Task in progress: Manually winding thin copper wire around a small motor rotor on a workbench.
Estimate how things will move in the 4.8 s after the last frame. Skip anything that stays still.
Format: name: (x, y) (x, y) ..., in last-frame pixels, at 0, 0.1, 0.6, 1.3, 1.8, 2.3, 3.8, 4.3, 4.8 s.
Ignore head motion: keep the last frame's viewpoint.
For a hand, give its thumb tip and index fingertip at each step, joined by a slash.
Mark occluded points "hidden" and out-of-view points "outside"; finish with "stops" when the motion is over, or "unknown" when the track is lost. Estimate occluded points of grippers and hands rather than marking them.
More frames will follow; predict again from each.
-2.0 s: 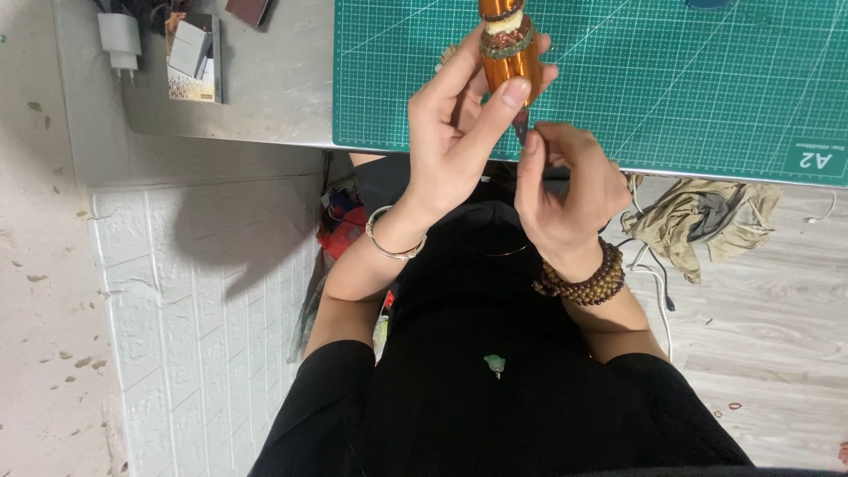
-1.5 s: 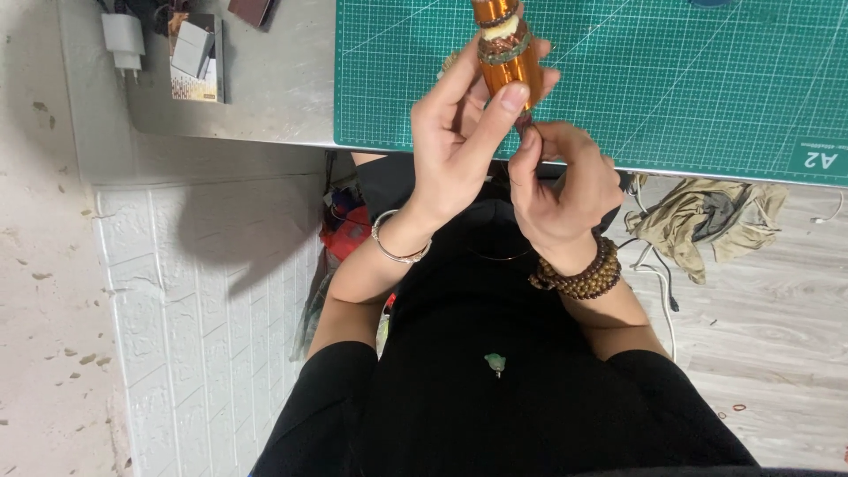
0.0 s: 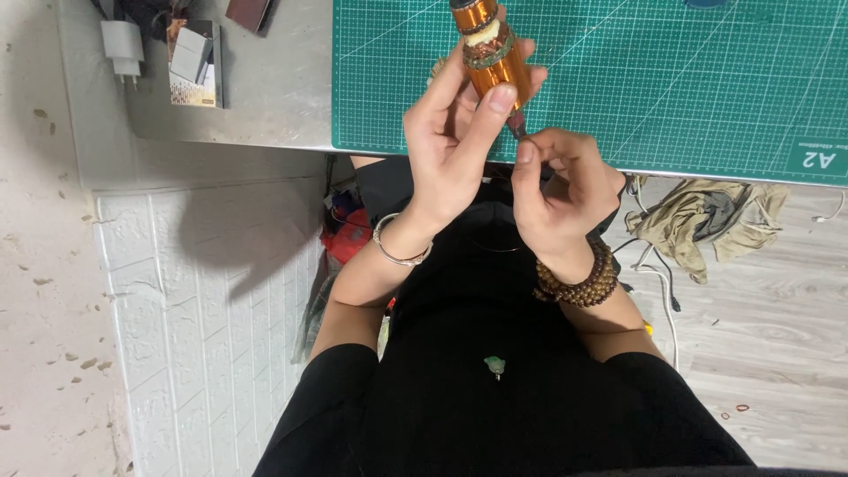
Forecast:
thin copper wire strand: (498, 250) (497, 251) (504, 251) (505, 250) (504, 253) (503, 254) (496, 230) stops
left hand: (505, 98)/(501, 33) (504, 99)/(500, 34) (513, 100)/(513, 40) (505, 95)/(501, 33) (504, 98)/(499, 36) (503, 101)/(496, 37) (490, 81)/(486, 38) stops
right hand: (527, 143)/(529, 151) (529, 142)/(532, 150) (538, 137)/(541, 145) (529, 131)/(537, 134) (522, 134)/(531, 129) (524, 134)/(528, 129) (511, 107)/(512, 114) stops

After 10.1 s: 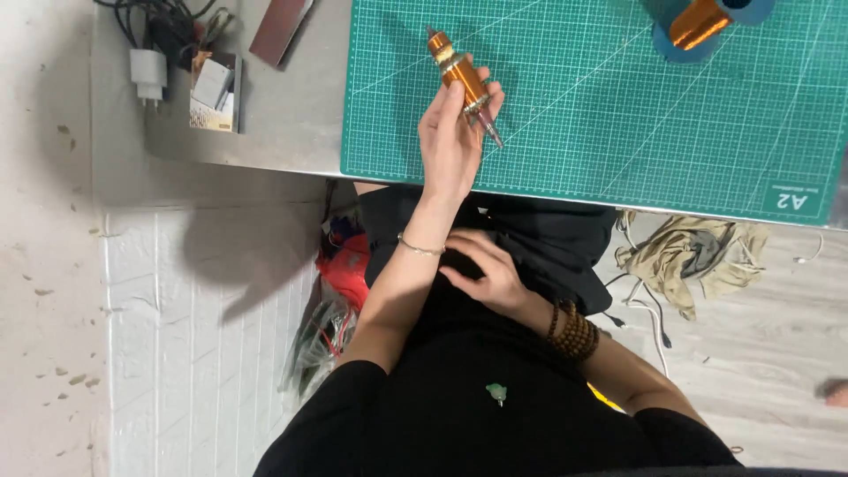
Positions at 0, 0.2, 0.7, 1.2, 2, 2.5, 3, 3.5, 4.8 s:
copper-wound motor rotor: (464, 83) (469, 80) (477, 93) (477, 97) (480, 98) (486, 100) (485, 99) (482, 96) (451, 65)
thin copper wire strand: hidden hidden (491, 266) (490, 263) (490, 262) hidden hidden hidden (489, 234)
left hand: (457, 87)/(470, 56) (460, 88)/(472, 56) (475, 99)/(483, 65) (480, 105)/(484, 72) (487, 108)/(488, 72) (491, 111)/(493, 76) (491, 113)/(492, 78) (488, 110)/(488, 76) (461, 78)/(436, 43)
right hand: (443, 264)/(442, 240) (443, 267)/(445, 242) (530, 176)/(537, 167) (505, 137)/(504, 139) (506, 141)/(505, 147) (502, 133)/(506, 144) (509, 133)/(511, 142) (510, 140)/(510, 149) (541, 140)/(539, 145)

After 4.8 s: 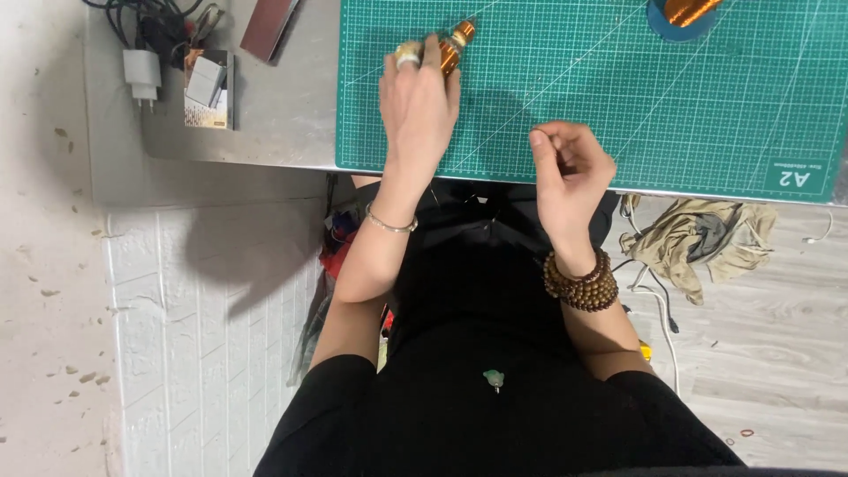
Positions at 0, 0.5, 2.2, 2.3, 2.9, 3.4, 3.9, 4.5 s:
copper-wound motor rotor: (444, 57) (400, 25) stops
thin copper wire strand: (488, 227) (457, 241) (506, 190) (542, 175) (535, 168) (507, 214) (514, 180) (516, 186)
left hand: (455, 71)/(429, 36) (506, 141)/(519, 129) (343, 124)/(346, 127) (376, 110)/(388, 107) (535, 165)/(542, 156) (496, 144)/(498, 148) (510, 174)/(511, 169) (504, 188)/(504, 187)
right hand: (537, 130)/(535, 135) (518, 147)/(514, 147) (545, 184)/(537, 186) (569, 171)/(561, 171) (546, 168)/(529, 175) (536, 178)/(523, 181) (517, 180)/(517, 185) (523, 186)/(516, 188)

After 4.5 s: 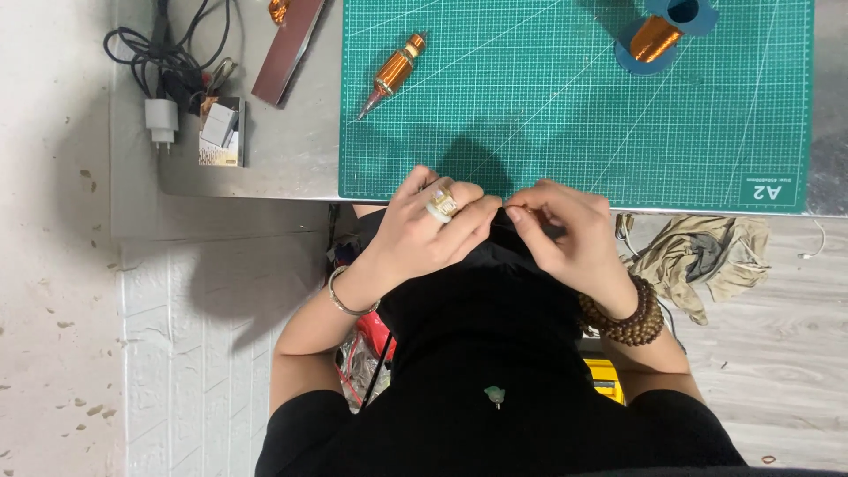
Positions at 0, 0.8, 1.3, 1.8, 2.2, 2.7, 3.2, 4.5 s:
copper-wound motor rotor: (394, 72) (394, 72) (394, 72) (394, 72) (394, 72) (394, 72) (395, 72) (447, 110)
thin copper wire strand: (504, 205) (504, 208) (497, 218) (497, 213) (505, 206) (535, 176) (508, 187) (471, 258)
left hand: (492, 207)/(492, 207) (497, 208)/(500, 198) (490, 218)/(488, 220) (472, 216)/(472, 214) (498, 206)/(503, 200) (436, 155)/(437, 145) (411, 85)/(384, 71) (431, 97)/(459, 66)
right hand: (510, 206)/(504, 208) (512, 208)/(509, 203) (500, 215)/(498, 217) (515, 214)/(513, 218) (507, 209)/(505, 206) (545, 170)/(537, 175) (516, 183)/(511, 189) (517, 176)/(511, 184)

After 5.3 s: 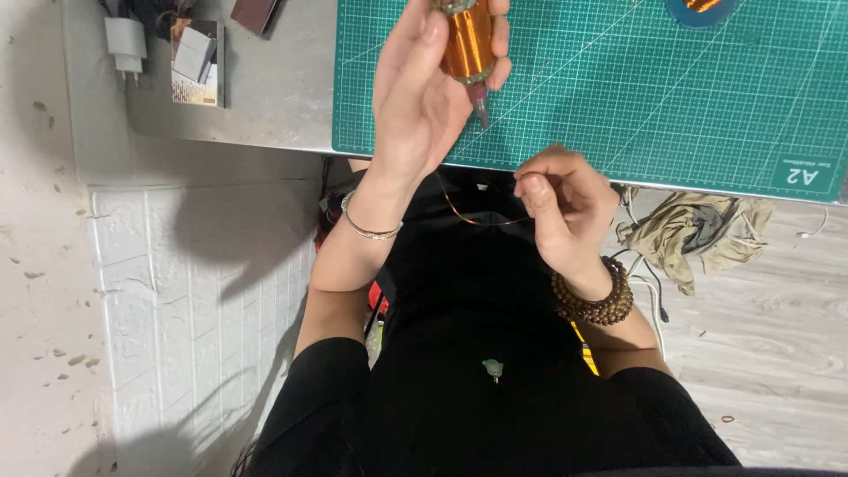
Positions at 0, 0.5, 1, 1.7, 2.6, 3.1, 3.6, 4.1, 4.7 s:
copper-wound motor rotor: (468, 40) (474, 43) (472, 44) (471, 41) (497, 61) (505, 79) stops
left hand: (439, 22)/outside (449, 29)/outside (485, 59)/outside (492, 68)/outside (513, 90)/outside (526, 99)/outside stops
right hand: (531, 175)/(522, 177) (527, 175)/(518, 179) (528, 178)/(520, 182) (544, 213)/(535, 213) (534, 133)/(532, 140) (527, 128)/(537, 125) (534, 131)/(535, 133) (532, 138)/(531, 143) (528, 140)/(532, 144)

